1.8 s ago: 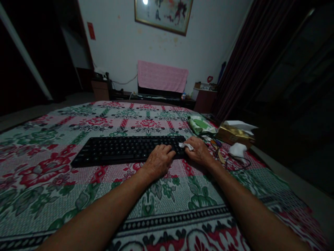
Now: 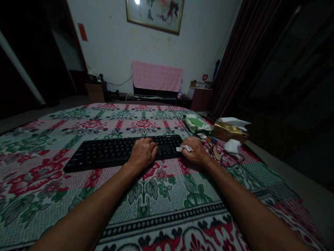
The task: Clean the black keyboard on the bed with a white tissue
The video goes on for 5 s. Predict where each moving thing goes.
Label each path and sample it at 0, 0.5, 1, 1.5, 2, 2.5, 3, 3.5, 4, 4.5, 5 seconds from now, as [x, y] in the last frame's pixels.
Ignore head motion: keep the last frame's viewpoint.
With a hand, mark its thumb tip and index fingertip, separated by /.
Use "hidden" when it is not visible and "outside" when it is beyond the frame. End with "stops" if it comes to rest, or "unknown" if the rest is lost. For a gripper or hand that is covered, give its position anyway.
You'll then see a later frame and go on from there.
crumpled white tissue: [184, 149] [185, 144] [180, 143] [175, 146] [175, 148] [184, 142] [182, 139] [177, 142] [171, 144] [172, 144] [173, 135]
left hand: [157, 147]/[156, 148] [157, 147]/[155, 147] [157, 145]/[153, 146] stops
right hand: [185, 149]/[182, 150] [186, 144]/[182, 146] [181, 144]/[176, 143] [177, 147]/[172, 146] [177, 149]/[172, 147] [185, 143]/[181, 143] [184, 141]/[180, 140] [179, 143]/[175, 143] [174, 146]/[170, 145] [174, 145]/[170, 144] [174, 137]/[171, 135]

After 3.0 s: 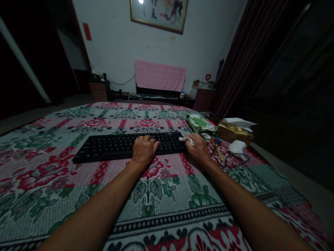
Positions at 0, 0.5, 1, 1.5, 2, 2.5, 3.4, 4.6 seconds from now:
crumpled white tissue: [186, 139] [180, 142] [175, 144] [176, 144] [177, 135] [174, 140] [179, 135] [175, 136]
right hand: [188, 141]/[184, 140] [183, 143]/[178, 142] [178, 146]/[174, 144] [178, 145]/[173, 143] [178, 136]/[175, 135] [176, 140]/[172, 139] [182, 136]/[177, 134] [181, 137]/[174, 136]

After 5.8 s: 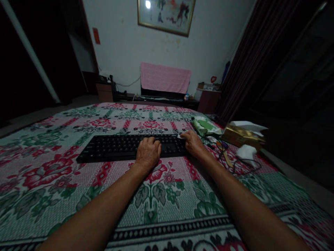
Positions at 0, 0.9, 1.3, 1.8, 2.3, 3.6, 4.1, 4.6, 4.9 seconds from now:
crumpled white tissue: [181, 136] [179, 138] [180, 138] [178, 138] [180, 146] [176, 148] [175, 143] [166, 143] [168, 144]
left hand: [160, 145]/[158, 145] [160, 145]/[158, 145] [160, 145]/[158, 145] [160, 145]/[159, 145] [160, 145]/[158, 145] [160, 145]/[159, 145] [169, 150]/[169, 142] [159, 145]/[162, 142] [163, 148]/[163, 147]
right hand: [187, 139]/[179, 136] [185, 141]/[178, 139] [188, 141]/[180, 139] [185, 140]/[178, 139] [185, 144]/[181, 146] [181, 147]/[175, 148] [177, 145]/[174, 142] [183, 137]/[179, 132] [181, 140]/[179, 136]

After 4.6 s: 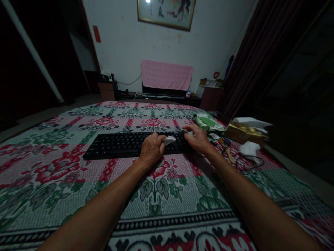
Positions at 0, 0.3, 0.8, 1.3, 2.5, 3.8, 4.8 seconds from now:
crumpled white tissue: [169, 140] [171, 142] [170, 143] [168, 142] [171, 148] [165, 149] [160, 141]
left hand: [162, 142]/[165, 139] [166, 145]/[166, 144] [165, 146]/[165, 145] [162, 145]/[163, 145] [165, 148]/[171, 148] [160, 146]/[164, 148] [155, 141]/[159, 141]
right hand: [185, 135]/[181, 129] [183, 137]/[181, 133] [176, 136]/[176, 134] [179, 133]/[180, 132] [182, 143]/[179, 138] [180, 143]/[177, 138] [180, 142]/[177, 141]

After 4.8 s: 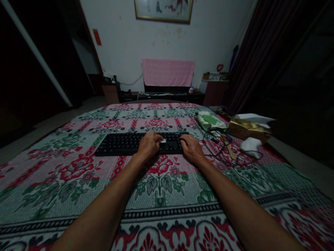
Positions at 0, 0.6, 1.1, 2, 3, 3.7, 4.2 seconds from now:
crumpled white tissue: [163, 141] [167, 146] [172, 145] [168, 147] [170, 137] stops
left hand: [158, 141]/[162, 141] [164, 145]/[167, 145] [169, 144]/[172, 145] [163, 146]/[168, 147] [164, 137]/[170, 137] stops

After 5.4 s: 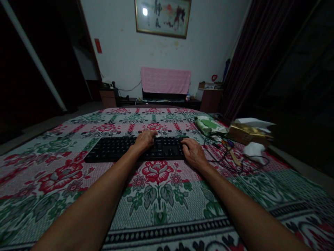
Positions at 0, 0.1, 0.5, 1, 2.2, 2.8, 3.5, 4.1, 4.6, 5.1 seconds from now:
crumpled white tissue: [156, 134] [157, 136] [156, 137] [168, 142] [167, 142] [170, 143] [163, 135] [164, 138] [168, 140] [163, 139]
left hand: [152, 137]/[157, 134] [152, 137]/[157, 134] [152, 139]/[157, 137] [161, 143]/[169, 142] [160, 143]/[167, 143] [164, 144]/[170, 144] [159, 137]/[164, 136] [162, 139]/[166, 139] [161, 141]/[167, 140] [159, 140]/[162, 139]

